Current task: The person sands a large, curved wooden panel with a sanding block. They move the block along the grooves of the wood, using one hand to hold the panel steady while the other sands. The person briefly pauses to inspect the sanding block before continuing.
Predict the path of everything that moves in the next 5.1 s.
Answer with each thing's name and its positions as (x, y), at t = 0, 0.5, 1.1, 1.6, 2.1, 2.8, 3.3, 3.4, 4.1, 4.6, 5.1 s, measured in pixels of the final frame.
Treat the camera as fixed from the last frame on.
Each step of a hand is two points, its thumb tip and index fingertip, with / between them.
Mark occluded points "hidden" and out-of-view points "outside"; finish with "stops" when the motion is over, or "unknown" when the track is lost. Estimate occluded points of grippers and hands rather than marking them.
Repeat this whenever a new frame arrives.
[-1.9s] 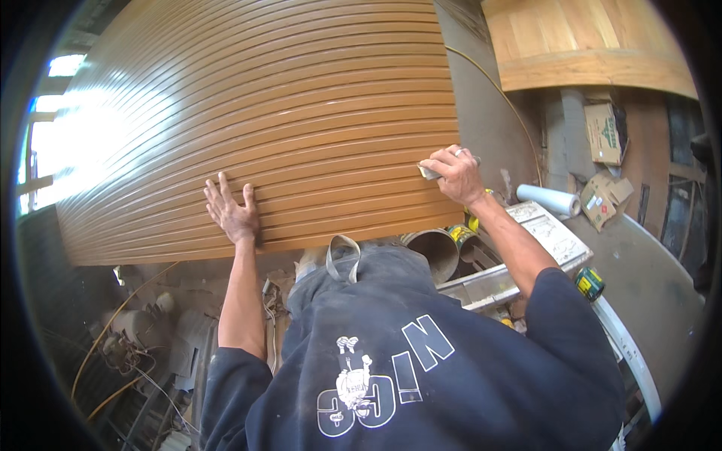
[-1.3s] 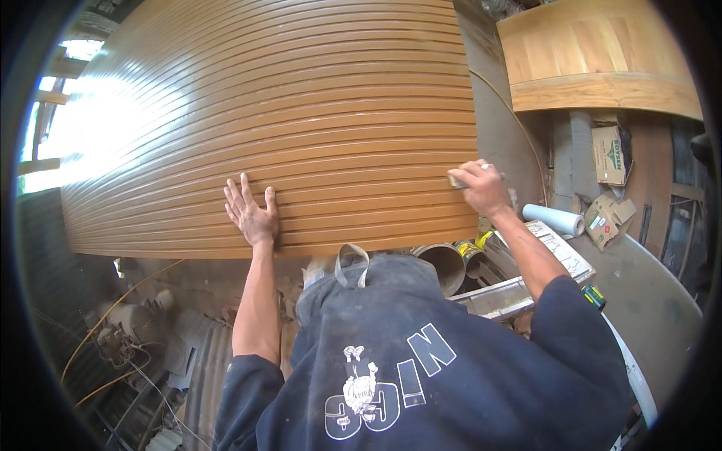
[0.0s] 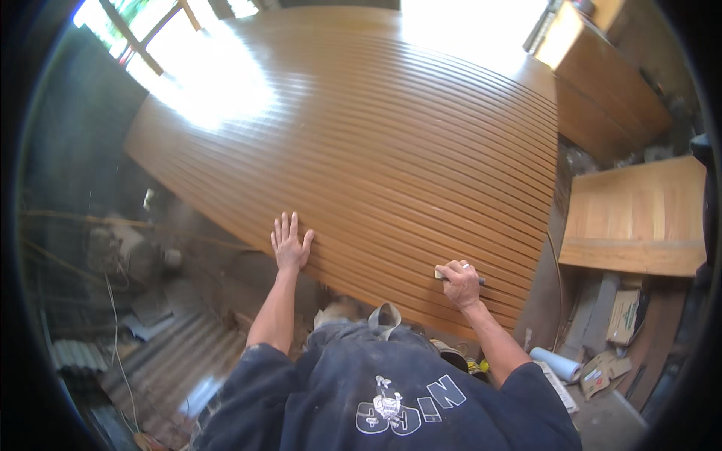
folded gray sandpaper: (451, 275) (306, 212) (443, 270) (420, 259) (292, 204) (342, 224) (248, 186) (240, 181) (288, 212) (315, 226) (218, 180)
left hand: (312, 233)/(293, 213) (273, 226)/(255, 207) (266, 219)/(248, 203) (276, 216)/(251, 204) (272, 231)/(254, 207) (255, 205)/(238, 191) (264, 213)/(245, 197) (261, 214)/(242, 196) unknown
right hand: (446, 277)/(439, 270) (301, 211)/(295, 208) (443, 268)/(433, 262) (419, 261)/(410, 253) (288, 202)/(286, 199) (340, 225)/(333, 219) (249, 185)/(246, 182) (243, 183)/(240, 180) (288, 214)/(279, 203) (317, 227)/(305, 215) (216, 178)/(216, 177)

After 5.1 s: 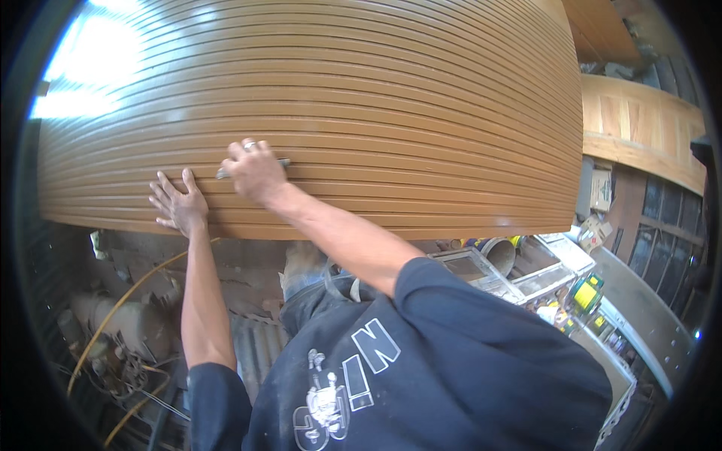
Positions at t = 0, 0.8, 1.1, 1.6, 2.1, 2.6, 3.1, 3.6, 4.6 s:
folded gray sandpaper: (246, 169) (412, 183) (307, 174) (212, 179) (187, 179) (234, 177) (192, 176) (148, 176) (165, 173)
left hand: (186, 170)/(157, 173) (191, 172)/(161, 165) (120, 176)/(103, 174) (102, 181)/(88, 182) unknown
right hand: (242, 169)/(238, 167) (406, 183)/(393, 171) (307, 174)/(286, 162) (218, 181)/(211, 178) (204, 184)/(187, 173) (223, 177)/(212, 168) (199, 180)/(185, 174) (152, 178)/(143, 177) (174, 174)/(154, 167)

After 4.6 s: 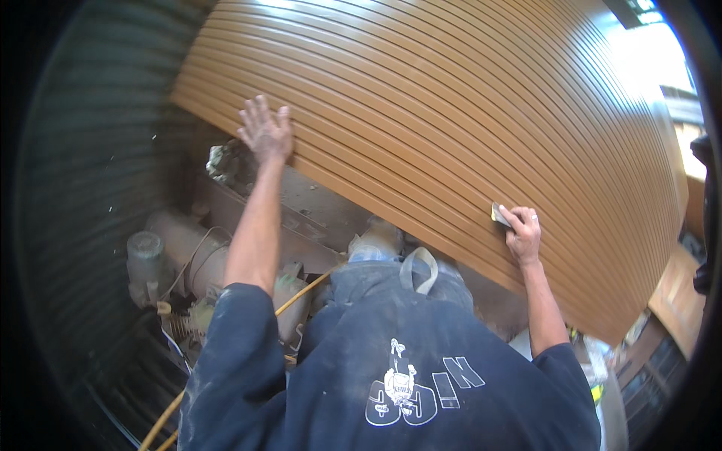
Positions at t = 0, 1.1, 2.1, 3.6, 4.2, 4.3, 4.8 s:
folded gray sandpaper: (504, 218) (354, 123) (225, 58) (190, 50) (207, 91) (199, 100) (201, 117)
left hand: (285, 107)/(257, 95) (230, 78)/(209, 68) (225, 85)/(209, 71) (225, 83)/(207, 70) (184, 73)/(182, 46) (194, 82)/(197, 60) (195, 116)/(196, 102)
right hand: (508, 222)/(498, 204) (368, 130)/(343, 109) (236, 62)/(225, 55) (190, 59)/(190, 48) (209, 73)/(199, 73) (214, 80)/(200, 79) (186, 125)/(213, 103)

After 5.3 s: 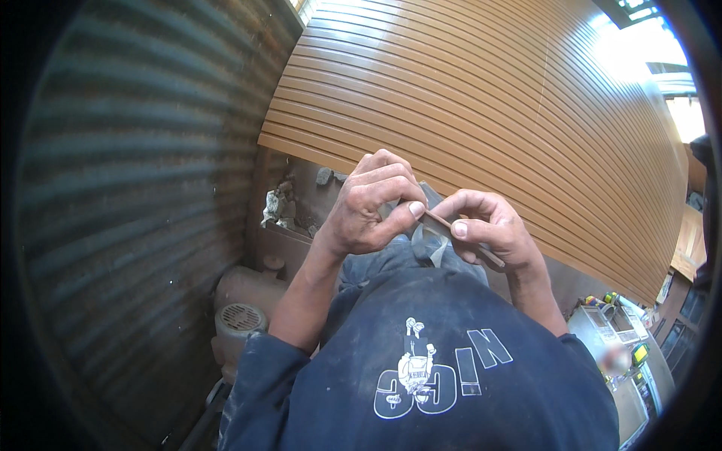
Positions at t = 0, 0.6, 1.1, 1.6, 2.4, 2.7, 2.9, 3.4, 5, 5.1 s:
folded gray sandpaper: (448, 224) (380, 198) (351, 185) (364, 179) (365, 181) (362, 181) (359, 189) (357, 186) (327, 216) (326, 214)
left hand: (421, 209)/(418, 205) (355, 204)/(356, 194) (325, 176)/(317, 164) (341, 189)/(346, 189) (338, 183)/(343, 183) (335, 181)/(338, 184) (335, 185)/(339, 191) (326, 175)/(326, 182) (304, 220)/(315, 220) (297, 216)/(310, 211)
right hand: (454, 227)/(435, 214) (365, 217)/(376, 166) (336, 205)/(365, 149) (332, 205)/(377, 141) (332, 207)/(384, 143) (330, 207)/(380, 142) (328, 208)/(375, 149) (332, 205)/(378, 148) (313, 248)/(328, 174) (316, 248)/(330, 172)

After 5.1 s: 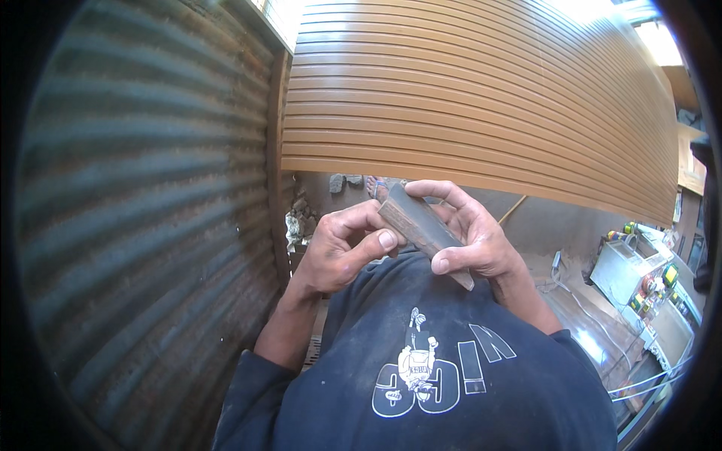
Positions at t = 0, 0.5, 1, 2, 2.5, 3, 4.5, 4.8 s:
folded gray sandpaper: (423, 230) (408, 236) (412, 244) (420, 252) (416, 242) (415, 229) (400, 211) (406, 212)
left hand: (391, 241)/(400, 232) (389, 251)/(395, 235) (381, 252)/(388, 235) (385, 257)/(386, 247) (378, 244)/(382, 238) (358, 206)/(352, 206) (334, 199)/(332, 197) (379, 218)/(379, 212)
right hand: (431, 269)/(407, 185) (403, 280)/(396, 200) (408, 285)/(397, 188) (420, 284)/(401, 194) (410, 278)/(398, 183) (416, 268)/(412, 171) (410, 230)/(398, 172) (402, 234)/(393, 197)

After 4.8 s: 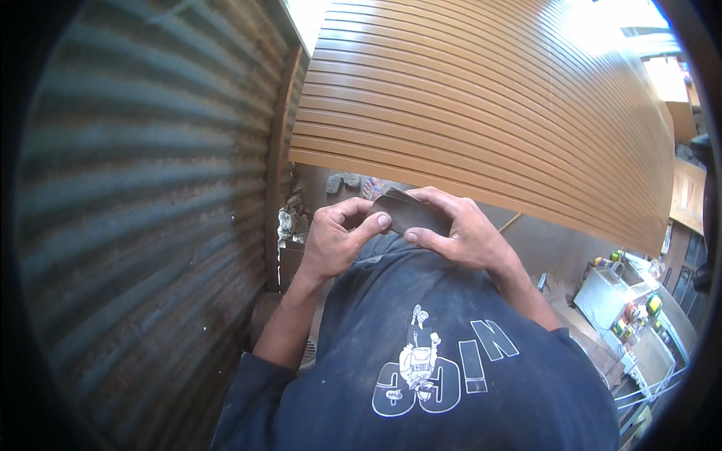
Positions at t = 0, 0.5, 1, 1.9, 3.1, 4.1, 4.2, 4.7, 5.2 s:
folded gray sandpaper: (411, 215) (432, 203) (463, 200) (462, 191) (472, 201) (444, 183) (451, 178) (449, 179) (453, 210)
left hand: (383, 219)/(383, 214) (420, 209)/(421, 197) (454, 202)/(445, 191) (435, 204)/(427, 197) (444, 222)/(454, 215) (420, 175)/(419, 163) (436, 189)/(443, 169) (435, 192)/(434, 172) (446, 198)/(440, 195)
right hand: (406, 237)/(400, 200) (417, 216)/(430, 209) (462, 202)/(459, 189) (456, 202)/(458, 181) (486, 204)/(472, 199) (448, 186)/(444, 170) (449, 183)/(447, 167) (447, 182)/(447, 177) (455, 182)/(456, 180)

